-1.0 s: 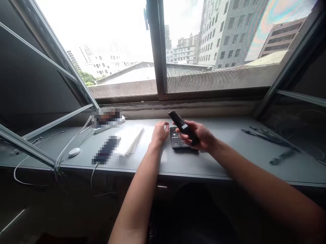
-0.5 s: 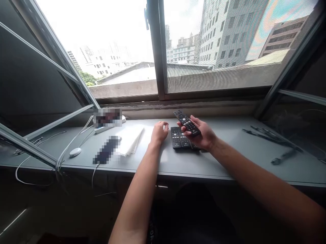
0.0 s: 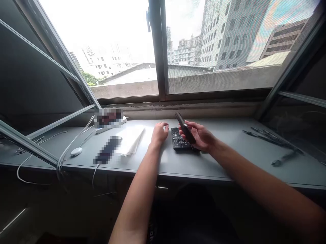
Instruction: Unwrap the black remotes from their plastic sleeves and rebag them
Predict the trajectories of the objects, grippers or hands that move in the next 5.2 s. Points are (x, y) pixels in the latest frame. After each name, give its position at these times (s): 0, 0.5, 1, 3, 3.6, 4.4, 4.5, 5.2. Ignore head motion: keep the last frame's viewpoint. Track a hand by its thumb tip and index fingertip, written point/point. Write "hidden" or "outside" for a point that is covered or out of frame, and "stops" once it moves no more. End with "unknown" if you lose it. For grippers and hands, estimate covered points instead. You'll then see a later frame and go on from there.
black remote control: (185, 128) (185, 128) (186, 128) (173, 127) (171, 128) (168, 137) stops
left hand: (167, 126)/(169, 126) (167, 126)/(169, 126) (167, 126)/(169, 126) (168, 124)/(170, 127) (168, 120)/(166, 117) (165, 129)/(167, 125) (166, 129)/(169, 126) (176, 132)/(179, 130)
right hand: (185, 123)/(182, 123) (185, 123)/(180, 122) (186, 123)/(181, 122) (177, 136)/(174, 127) (175, 132)/(172, 125) (174, 139)/(169, 134) (176, 140)/(167, 131) (183, 139)/(179, 129)

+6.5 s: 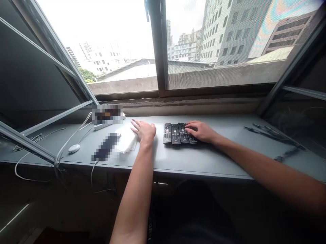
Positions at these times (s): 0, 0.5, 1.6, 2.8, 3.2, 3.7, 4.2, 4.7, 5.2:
clear plastic sleeve: hidden (130, 138) (141, 132) (173, 116) (172, 118) (167, 118) (162, 116) stops
left hand: (151, 124)/(142, 120) (151, 127)/(142, 128) (154, 126)/(153, 126) (160, 113)/(163, 111) (174, 119)/(180, 120) (171, 120)/(173, 115) (168, 116)/(166, 115) stops
right hand: (186, 129)/(184, 129) (186, 130)/(184, 129) (186, 130)/(184, 129) (187, 126)/(185, 122) (188, 127)/(183, 128) (188, 128)/(182, 127) (187, 127)/(182, 123) (185, 130)/(179, 124) (184, 133)/(177, 127)

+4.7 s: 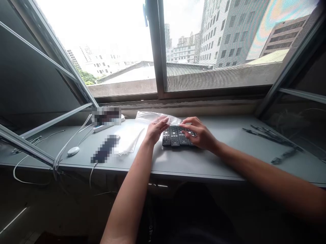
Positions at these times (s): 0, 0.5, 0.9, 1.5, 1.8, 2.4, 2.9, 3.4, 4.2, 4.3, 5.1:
clear plastic sleeve: (159, 119) (159, 119) (160, 119) (163, 121) (164, 123) (163, 122) (162, 122) (164, 122) (164, 122) (164, 124) (157, 121)
left hand: (168, 119)/(166, 118) (168, 119)/(167, 118) (170, 121)/(167, 117) (160, 116)/(165, 117) (154, 116)/(162, 116) (156, 114)/(164, 115) (156, 114)/(166, 112) (161, 115)/(168, 115) (168, 120)/(171, 116) (168, 120)/(170, 117) (161, 116)/(161, 115)
right hand: (184, 132)/(177, 126) (182, 135)/(175, 129) (182, 135)/(175, 129) (182, 137)/(175, 130) (182, 137)/(174, 133) (181, 139)/(174, 129) (181, 139)/(173, 131) (180, 140)/(174, 129) (180, 142)/(173, 130) (181, 142)/(173, 131) (191, 125)/(187, 118)

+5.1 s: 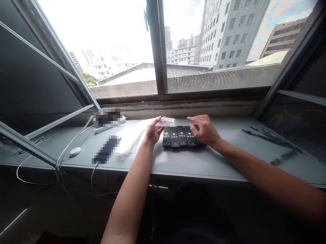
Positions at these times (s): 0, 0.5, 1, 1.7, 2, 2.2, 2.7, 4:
black remote control: (197, 126) (197, 126) (196, 122) (194, 121) (190, 121) (189, 119) (192, 120) (192, 116)
right hand: (191, 126)/(187, 119) (197, 130)/(198, 122) (198, 113)/(191, 121) (194, 116)/(188, 118) (194, 121)/(189, 121) (192, 121)/(187, 116) (192, 121)/(190, 120) (195, 116)/(192, 119)

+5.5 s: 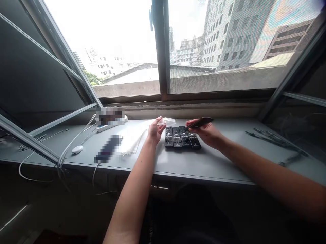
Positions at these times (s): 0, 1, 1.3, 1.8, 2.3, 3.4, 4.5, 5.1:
black remote control: (200, 123) (191, 120) (194, 119) (195, 121) (191, 124) (196, 119) (185, 128) (185, 130)
left hand: (161, 117)/(161, 117) (161, 117)/(161, 117) (161, 117)/(162, 117) (161, 117)/(161, 117) (161, 117)/(162, 118) (161, 117)/(161, 118) (160, 117)/(160, 117) (168, 118)/(168, 118)
right hand: (190, 130)/(191, 125) (192, 122)/(192, 126) (193, 122)/(195, 125) (199, 118)/(194, 122) (195, 122)/(194, 122) (193, 124)/(193, 119) (189, 128)/(188, 127) (188, 130)/(186, 129)

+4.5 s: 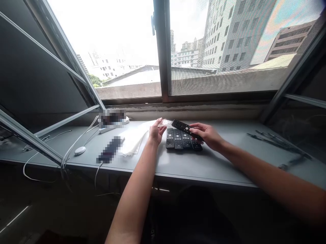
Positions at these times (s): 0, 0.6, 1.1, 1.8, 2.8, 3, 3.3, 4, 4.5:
black remote control: (186, 129) (186, 131) (183, 128) (179, 125) (180, 125) (175, 123) (173, 122) (169, 123) (168, 123)
clear plastic sleeve: (160, 124) (161, 125) (162, 124) (164, 122) (169, 121) stops
left hand: (161, 119)/(161, 118) (169, 120)/(169, 119) (172, 121)/(170, 119) (165, 118)/(166, 117) (167, 119)/(166, 120) (163, 118)/(162, 119) (161, 118)/(160, 119) (163, 118)/(162, 119) (166, 119)/(165, 120)

